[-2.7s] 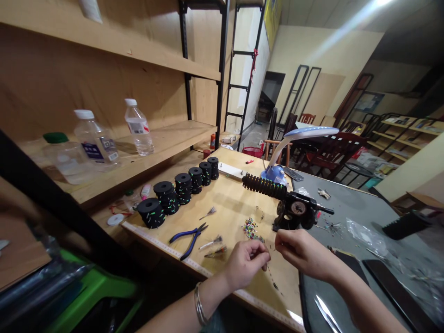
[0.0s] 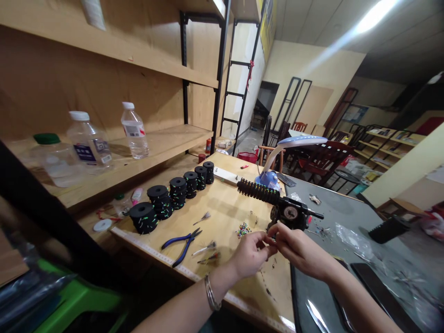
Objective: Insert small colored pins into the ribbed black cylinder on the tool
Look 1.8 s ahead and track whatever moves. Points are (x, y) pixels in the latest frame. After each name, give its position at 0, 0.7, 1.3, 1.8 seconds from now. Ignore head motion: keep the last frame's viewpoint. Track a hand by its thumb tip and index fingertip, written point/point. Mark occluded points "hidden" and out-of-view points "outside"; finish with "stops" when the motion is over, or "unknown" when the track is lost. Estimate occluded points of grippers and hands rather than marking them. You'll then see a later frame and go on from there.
left hand: (280, 249)/(276, 249) (277, 250)/(270, 252) (270, 258)/(267, 262) (278, 249)/(274, 254)

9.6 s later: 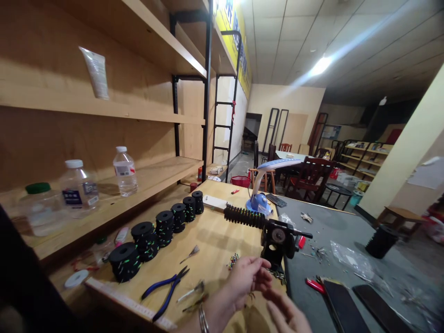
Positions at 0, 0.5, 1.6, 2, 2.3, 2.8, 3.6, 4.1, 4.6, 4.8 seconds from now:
thin line threaded with small beads and pins: (253, 298) (254, 314) hidden hidden (255, 283) (253, 270) (253, 268) (255, 242) (256, 234) (256, 234)
black crank handle of the winding tool: (305, 234) (303, 233) (302, 234) (302, 235) (301, 241) (300, 250) (300, 262) (303, 268) stops
left hand: (266, 254)/(268, 265) (267, 275)/(269, 289) (269, 273)/(271, 289) (267, 267)/(268, 282) (265, 253)/(266, 264) (262, 244)/(264, 252) (260, 244)/(263, 246) (257, 242)/(262, 245) (266, 242)/(264, 248) (266, 246)/(262, 251)
right hand: (269, 296)/(266, 289) (311, 240)/(303, 228) (306, 236)/(299, 233) (303, 237)/(297, 236) (301, 244)/(295, 243) (301, 252)/(295, 252) (304, 266)/(296, 263) (308, 273)/(299, 269) stops

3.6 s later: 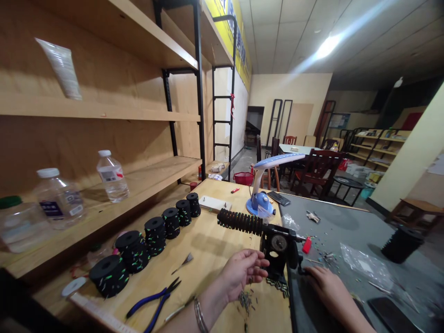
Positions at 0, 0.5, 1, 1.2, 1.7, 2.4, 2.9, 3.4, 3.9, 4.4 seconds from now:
thin line threaded with small beads and pins: (246, 287) (250, 254) (251, 246) (252, 245) (252, 250) (254, 248) (254, 246) (254, 249) stops
black crank handle of the winding tool: (305, 271) (309, 279) (310, 281) (309, 281) (310, 281) (315, 282) (318, 276) stops
left hand: (257, 253)/(261, 256) (255, 251)/(261, 254) (264, 252)/(262, 258) (264, 257)/(261, 262) (263, 267)/(263, 278) (264, 257)/(261, 267) (264, 253)/(262, 262) (256, 263)/(252, 258) (250, 246)/(248, 241) (259, 240)/(256, 242)
right hand: (310, 275)/(301, 271) (315, 284)/(305, 278) (315, 286)/(305, 280) (314, 287)/(305, 280) (315, 286)/(305, 281) (316, 286)/(311, 281) (319, 282)/(313, 275) stops

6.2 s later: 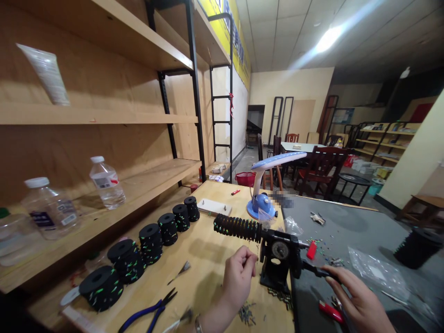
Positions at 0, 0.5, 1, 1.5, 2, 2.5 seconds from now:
thin line threaded with small beads and pins: (255, 253) (255, 251) (252, 253) (253, 248) (251, 246) (250, 243)
black crank handle of the winding tool: (325, 273) (321, 260) (325, 258) stops
ribbed black cylinder: (238, 228) (238, 229) (237, 227) (235, 227) (253, 231) (256, 233)
left hand: (257, 252)/(253, 268) (257, 248)/(255, 263) (255, 261)/(257, 274) (250, 235)/(258, 230) (256, 233)/(260, 226) (258, 235)/(259, 226)
right hand: (327, 279)/(320, 270) (323, 262)/(317, 256) (264, 251)/(261, 253) (254, 250)/(253, 259) (254, 247)/(252, 257) (257, 244)/(255, 255)

